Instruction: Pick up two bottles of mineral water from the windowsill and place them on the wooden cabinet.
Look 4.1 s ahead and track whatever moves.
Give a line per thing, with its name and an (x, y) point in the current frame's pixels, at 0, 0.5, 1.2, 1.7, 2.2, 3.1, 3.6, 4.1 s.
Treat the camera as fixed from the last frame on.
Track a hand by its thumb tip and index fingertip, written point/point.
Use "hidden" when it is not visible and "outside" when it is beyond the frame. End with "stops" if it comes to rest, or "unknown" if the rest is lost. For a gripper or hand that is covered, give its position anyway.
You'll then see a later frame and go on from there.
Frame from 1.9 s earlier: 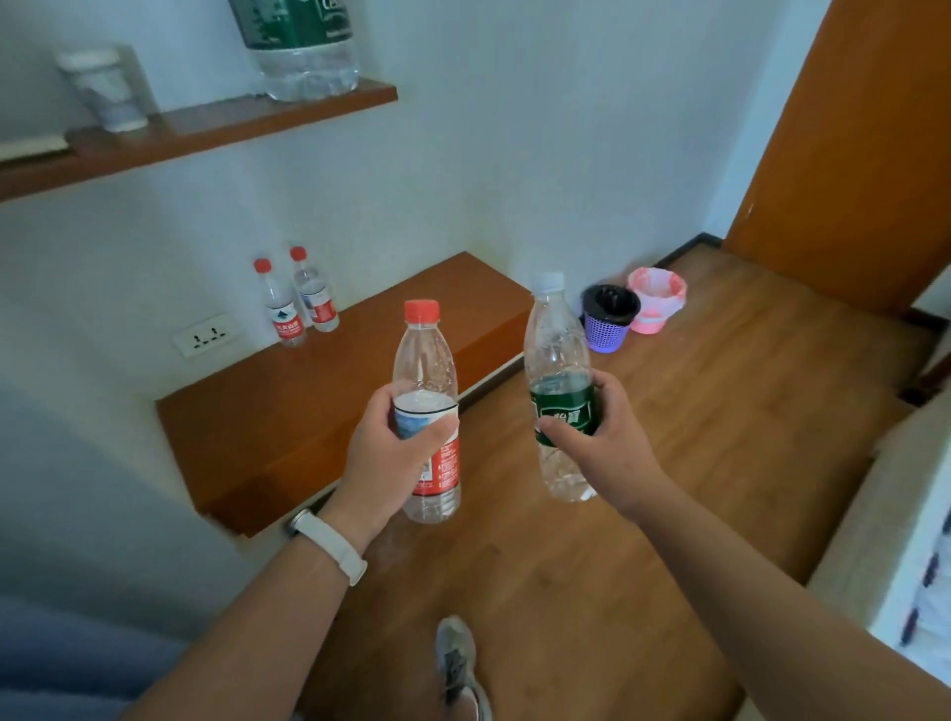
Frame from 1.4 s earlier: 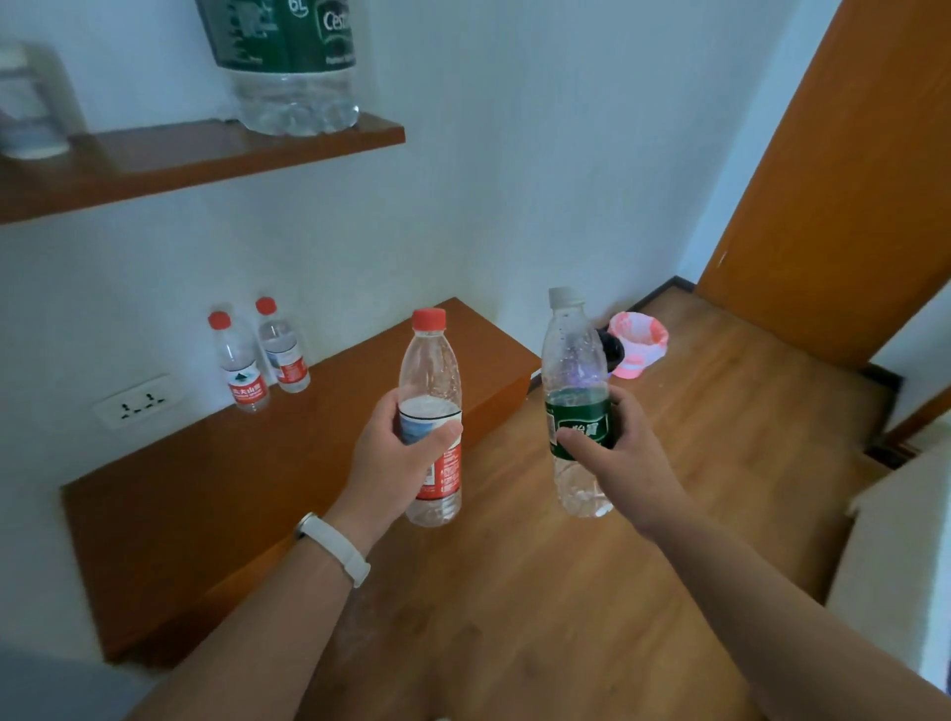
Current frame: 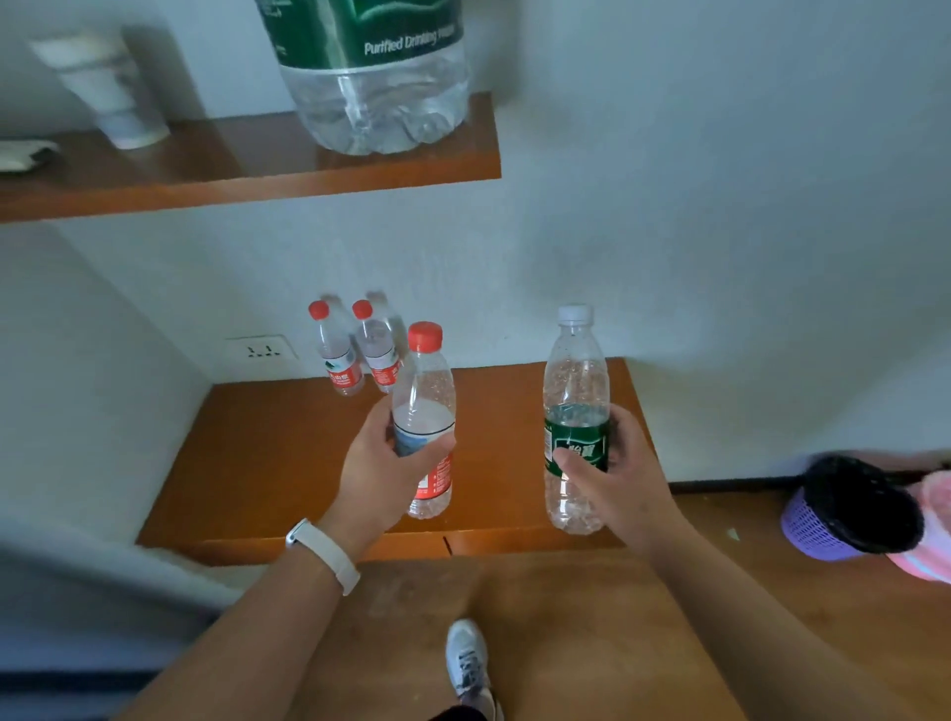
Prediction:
red-capped water bottle: (425, 424) (391, 366) (420, 344) (419, 338) (423, 331) (418, 340) stops
green-label water bottle: (575, 422) (496, 358) (474, 339) (471, 343) (471, 341) (461, 329) stops
left hand: (451, 433)/(415, 389) (417, 377)/(395, 350) (440, 360)/(423, 339) (439, 356)/(420, 336) (442, 347)/(420, 333) (406, 388)/(398, 367) (379, 379)/(372, 365) (365, 389)/(346, 359)
right hand: (554, 454)/(582, 407) (478, 389)/(504, 351) (459, 364)/(480, 340) (461, 369)/(477, 341) (457, 366)/(477, 339) (467, 367)/(479, 348) (433, 360)/(440, 341) (419, 363)/(413, 349)

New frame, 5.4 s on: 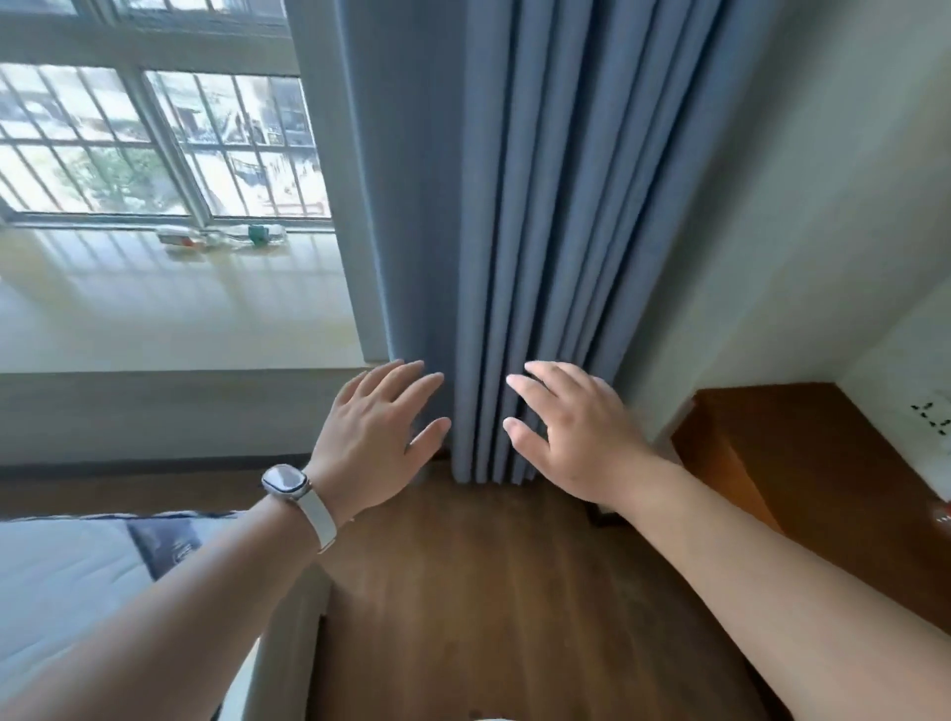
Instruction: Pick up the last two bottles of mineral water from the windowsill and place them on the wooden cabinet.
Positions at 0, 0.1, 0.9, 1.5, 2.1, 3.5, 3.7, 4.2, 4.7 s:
left hand: (442, 421)/(433, 384) (397, 423)/(389, 387) (262, 311)/(244, 287) (207, 239)/(183, 229) (62, 227)/(44, 219) (74, 137)/(67, 136) (97, 135)/(96, 136) (87, 153)/(96, 156) (132, 188)/(141, 189)
right hand: (512, 422)/(521, 395) (466, 422)/(476, 394) (313, 276)/(312, 263) (254, 220)/(241, 222) (117, 201)/(100, 186) (125, 139)/(131, 144) (144, 142)/(154, 147) (135, 153)/(153, 156) (176, 181)/(188, 178)

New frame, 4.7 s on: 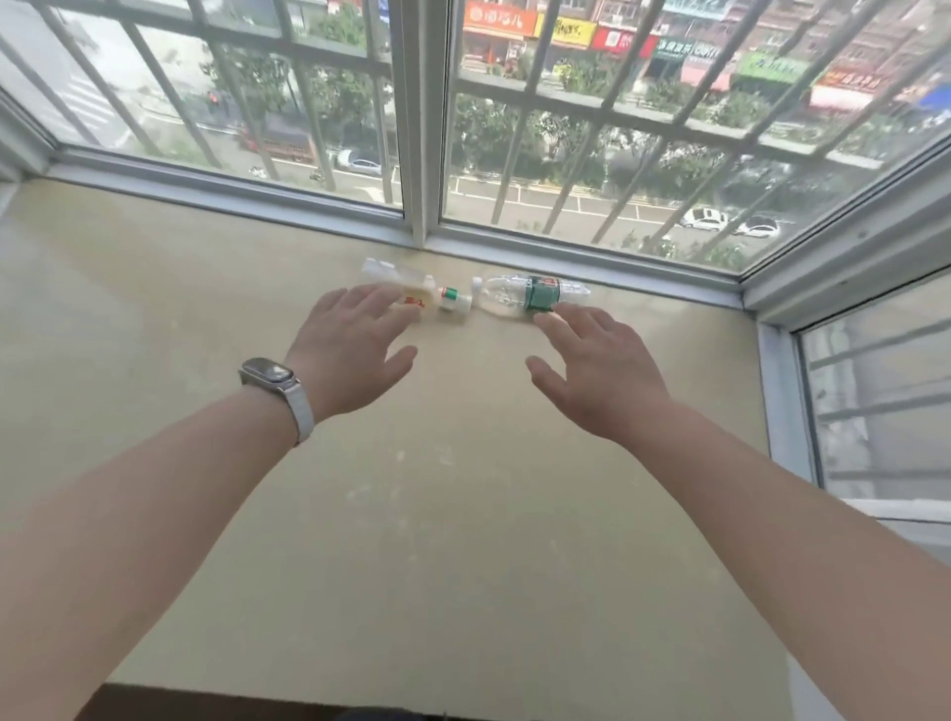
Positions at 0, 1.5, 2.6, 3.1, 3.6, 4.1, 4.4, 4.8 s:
square bottle with orange and white label: (413, 291) (418, 316) (473, 287) (587, 310) (838, 476) (845, 545) (735, 543) outside
green-label water bottle: (535, 293) (529, 295) (620, 289) (818, 370) outside outside outside outside
left hand: (411, 349)/(410, 316) (426, 329)/(420, 290) (484, 314)/(453, 268) (613, 360)/(570, 282) outside/(818, 467) (887, 627)/(843, 574) (770, 626)/(728, 542) outside
right hand: (535, 356)/(540, 313) (530, 312)/(537, 283) (598, 312)/(631, 288) (764, 393)/(810, 368) outside outside outside outside

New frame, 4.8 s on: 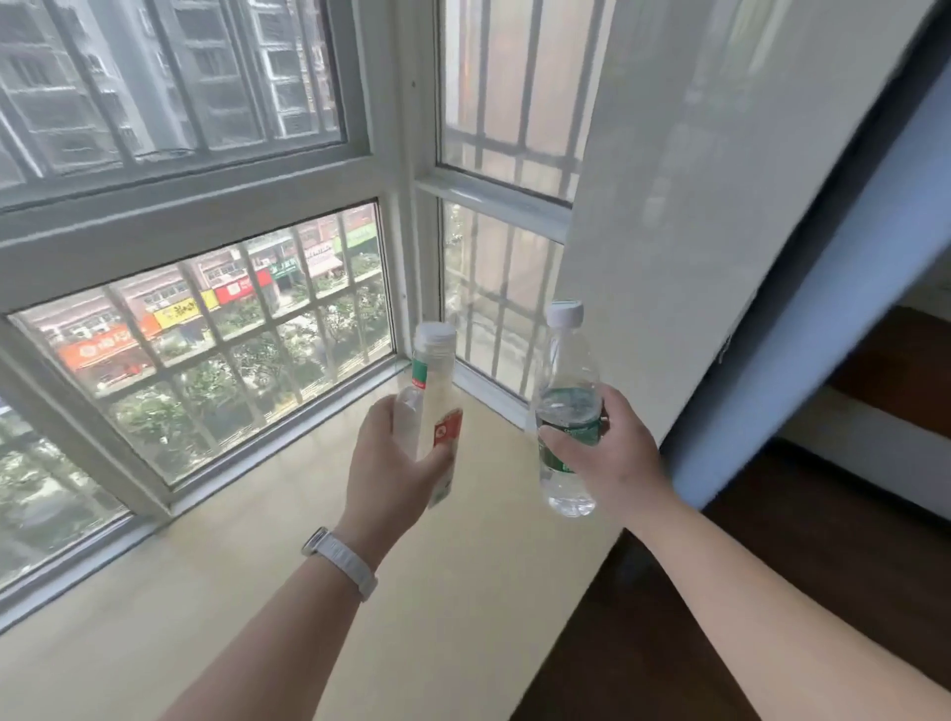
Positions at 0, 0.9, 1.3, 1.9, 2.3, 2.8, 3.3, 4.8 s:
square bottle with orange and white label: (428, 418) (889, 416) outside outside outside outside outside outside
green-label water bottle: (568, 410) outside outside outside outside outside outside outside
left hand: (457, 421)/(422, 415) (933, 430)/(870, 401) outside outside outside outside outside outside
right hand: (543, 432)/(566, 400) outside outside outside outside outside outside outside

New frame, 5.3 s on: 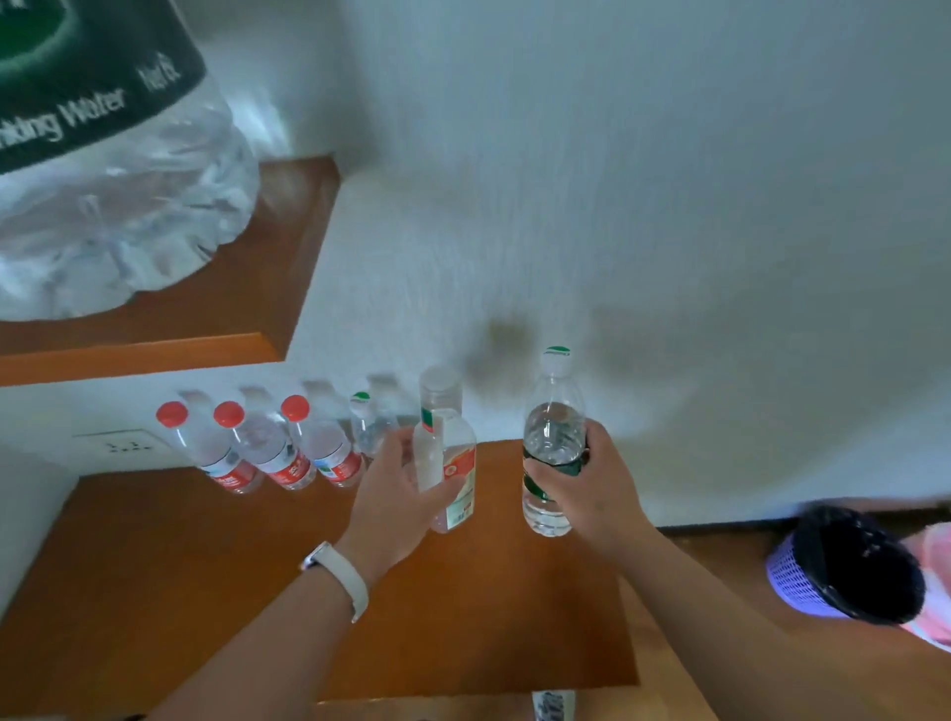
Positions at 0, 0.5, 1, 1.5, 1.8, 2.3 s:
square bottle with orange and white label: (444, 453) (454, 451) (452, 431) (446, 433) stops
green-label water bottle: (553, 444) (522, 426) (508, 419) (504, 425) stops
left hand: (464, 477)/(433, 435) (473, 469)/(441, 440) (475, 436)/(433, 431) (473, 433)/(429, 433) (471, 437)/(419, 432) (475, 444)/(426, 442)
right hand: (522, 462)/(554, 426) (504, 451)/(525, 414) (484, 437)/(508, 408) (485, 448)/(510, 412) (491, 455)/(513, 415) (503, 451)/(519, 411)

